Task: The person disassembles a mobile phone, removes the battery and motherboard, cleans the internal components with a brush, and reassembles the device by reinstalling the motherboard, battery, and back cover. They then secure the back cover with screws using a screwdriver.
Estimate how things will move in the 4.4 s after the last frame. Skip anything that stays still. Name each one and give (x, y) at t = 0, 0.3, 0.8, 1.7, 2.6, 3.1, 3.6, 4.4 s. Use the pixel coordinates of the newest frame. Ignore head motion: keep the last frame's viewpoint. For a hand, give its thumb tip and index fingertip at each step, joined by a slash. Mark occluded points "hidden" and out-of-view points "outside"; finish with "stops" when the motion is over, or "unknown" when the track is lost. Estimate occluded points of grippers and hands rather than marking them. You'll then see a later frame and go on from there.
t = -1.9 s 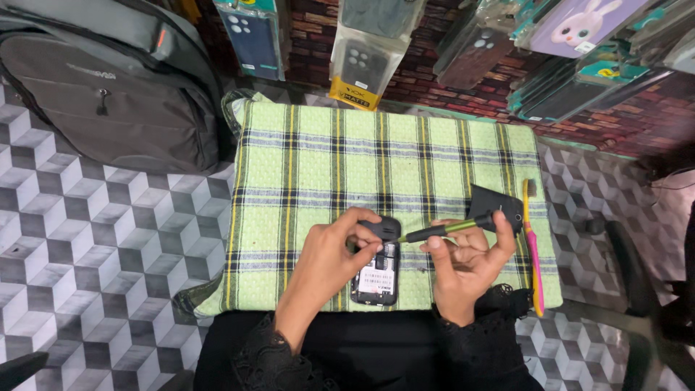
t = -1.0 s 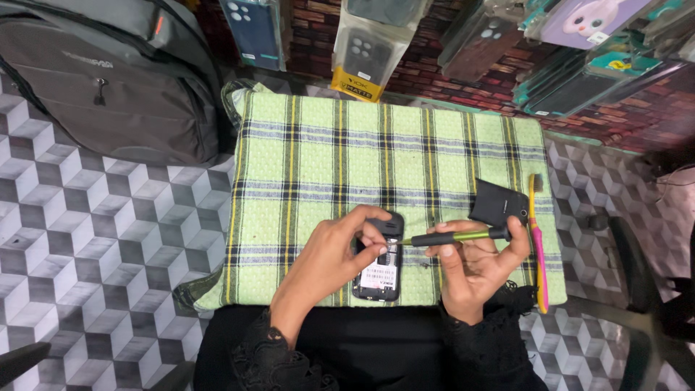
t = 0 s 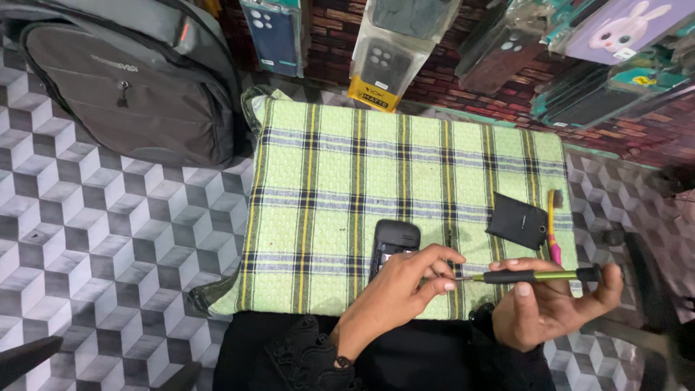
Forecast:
green and black precision screwdriver: (530, 276) (532, 276) (442, 301) (418, 308) (409, 314) (414, 308) (409, 307) (402, 306)
left hand: (453, 283)/(462, 261) (427, 250)/(443, 234) (290, 196)/(318, 193) (281, 197)/(312, 193) (314, 194)/(336, 196) (340, 226)/(340, 212) (342, 227)/(338, 223) (342, 214)/(339, 202)
right hand: (521, 282)/(607, 269) (521, 282)/(609, 269) (433, 309)/(480, 293) (408, 316)/(446, 303) (398, 339)/(431, 313) (394, 319)/(438, 302) (406, 315)/(429, 304) (384, 337)/(425, 304)

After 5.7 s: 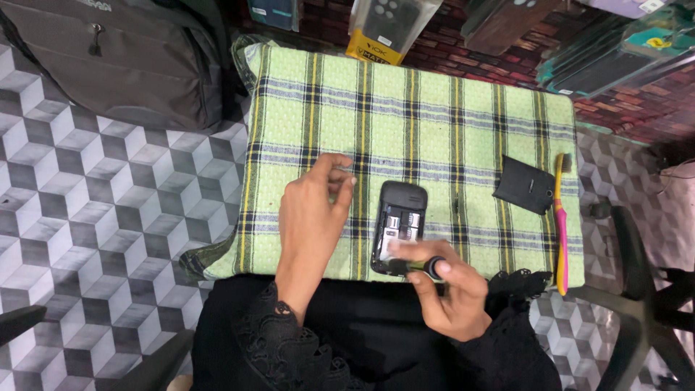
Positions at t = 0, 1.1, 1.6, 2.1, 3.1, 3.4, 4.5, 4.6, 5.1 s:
green and black precision screwdriver: (413, 266) (424, 261) (419, 261) (500, 258) (502, 269) (505, 271) (427, 272) (425, 271) (416, 277)
left hand: (349, 180)/(346, 163) (359, 188)/(356, 170) (384, 201)/(382, 189) (409, 241)/(410, 222) (413, 247)/(418, 210) (416, 249)/(423, 207) (317, 155)/(333, 151) stops
right hand: (409, 274)/(442, 260) (404, 283)/(454, 263) (405, 269)/(446, 247) (482, 258)/(579, 268) (482, 268)/(580, 282) (484, 270)/(588, 287) (405, 280)/(459, 267) (404, 281)/(454, 267) (394, 276)/(437, 265)

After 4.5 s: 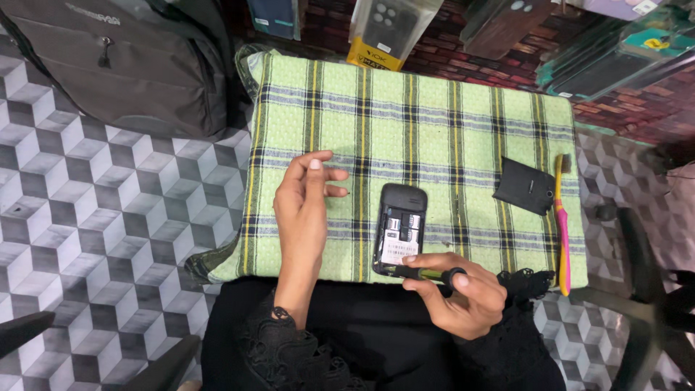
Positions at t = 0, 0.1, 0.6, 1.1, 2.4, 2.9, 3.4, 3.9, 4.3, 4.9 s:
green and black precision screwdriver: (426, 274) (424, 273) (415, 278) (411, 275) (416, 287) (417, 285) (412, 282) (416, 273) (406, 273) (425, 262)
left hand: (317, 160)/(333, 156) (317, 160)/(333, 156) (316, 159)/(333, 153) (342, 191)/(342, 176) (352, 191)/(346, 185) (351, 190)/(348, 178) (353, 192)/(352, 182) (353, 193)/(352, 180) (353, 194)/(351, 180) (363, 200)/(359, 183)
right hand: (405, 282)/(456, 268) (404, 283)/(452, 268) (394, 278)/(434, 265) (404, 288)/(424, 271) (388, 295)/(447, 288) (393, 289)/(444, 276) (398, 292)/(439, 284) (389, 285)/(444, 260) (399, 291)/(431, 268) (402, 277)/(461, 250)

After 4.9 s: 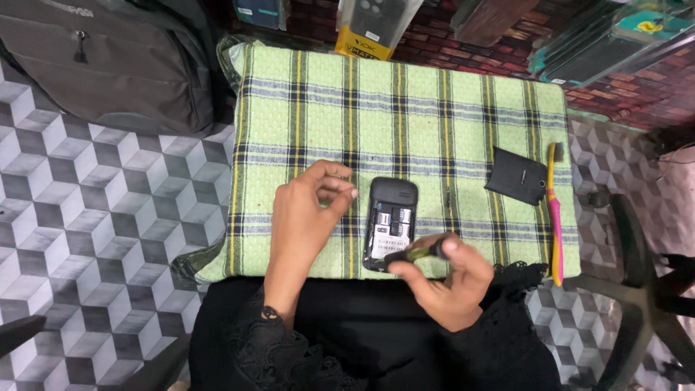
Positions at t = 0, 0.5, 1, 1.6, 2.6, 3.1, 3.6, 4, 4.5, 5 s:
green and black precision screwdriver: (415, 253) (470, 234) (473, 237) (479, 242) (409, 269) (408, 270) (398, 277) (398, 272) (400, 264) (404, 272)
left hand: (352, 192)/(348, 174) (385, 225)/(390, 200) (389, 230)/(394, 200) (392, 236)/(399, 203) (332, 160)/(342, 152) (333, 159)/(342, 151) (332, 159)/(339, 150) (333, 160)/(339, 150) (307, 157)/(314, 144) (339, 173)/(342, 160)
right hand: (393, 268)/(451, 239) (458, 232)/(530, 237) (462, 239)/(536, 237) (469, 242)/(546, 245) (397, 279)/(441, 268) (396, 279)/(437, 265) (378, 308)/(412, 272) (389, 277)/(418, 258) (388, 295)/(428, 263) (391, 283)/(431, 261)

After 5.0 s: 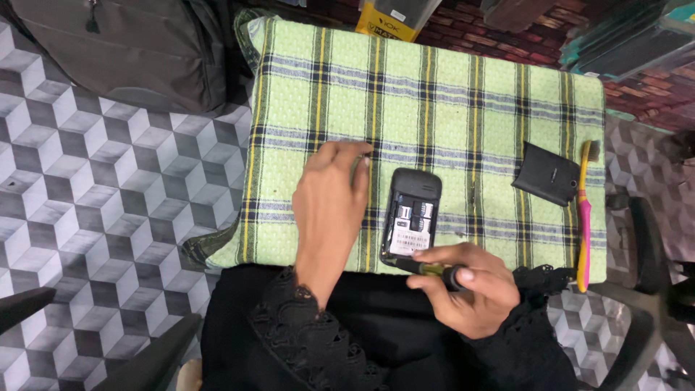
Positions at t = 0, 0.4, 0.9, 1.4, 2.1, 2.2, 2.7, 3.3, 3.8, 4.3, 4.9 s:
green and black precision screwdriver: (428, 268) (431, 250) (429, 270) (432, 253) (431, 259) (433, 260) (440, 244) (426, 266) (454, 261) (440, 264) (436, 264)
left hand: (362, 162)/(365, 148) (347, 173)/(362, 142) (356, 163)/(360, 144) (356, 176)/(369, 152) (363, 166)/(368, 150) (367, 169)/(369, 152) (369, 168)/(368, 156) (368, 165)/(365, 147) stops
right hand: (412, 278)/(460, 259) (433, 263)/(466, 242) (397, 283)/(458, 254) (416, 266)/(469, 241) (427, 271)/(470, 254) (422, 269)/(465, 247) (422, 272)/(477, 226) (397, 274)/(462, 257) (427, 270)/(493, 254) (413, 273)/(473, 259) (421, 274)/(472, 266)

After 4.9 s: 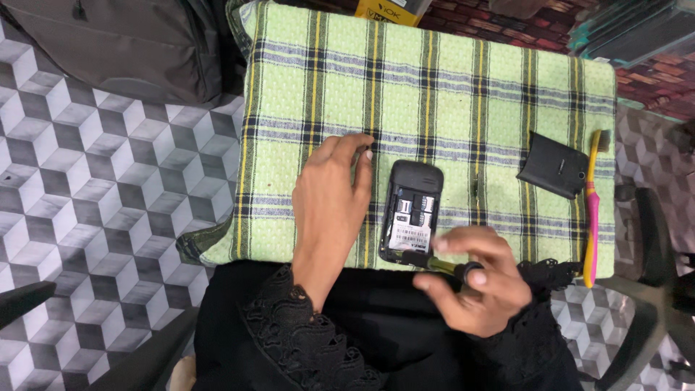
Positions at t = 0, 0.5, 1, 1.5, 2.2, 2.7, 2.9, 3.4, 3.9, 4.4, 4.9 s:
green and black precision screwdriver: (438, 264) (440, 256) (447, 261) (441, 262) (450, 251) (440, 253) (437, 262) (457, 245) (455, 236) (450, 226) (465, 245)
left hand: (363, 154)/(365, 142) (364, 154)/(366, 141) (364, 155)/(365, 142) (365, 155)/(366, 141) (380, 211)/(387, 204) (379, 259)/(389, 246) (382, 258)/(392, 247) (394, 254)/(401, 246) (405, 271)/(411, 200) (411, 263)/(414, 223) (403, 243)/(412, 229)
right hand: (421, 273)/(476, 267) (433, 271)/(474, 258) (450, 269)/(490, 258) (418, 267)/(480, 265) (441, 259)/(492, 242) (433, 263)/(484, 246) (411, 268)/(476, 262) (450, 252)/(499, 225) (437, 250)/(494, 227) (449, 236)/(483, 205) (464, 253)/(500, 237)

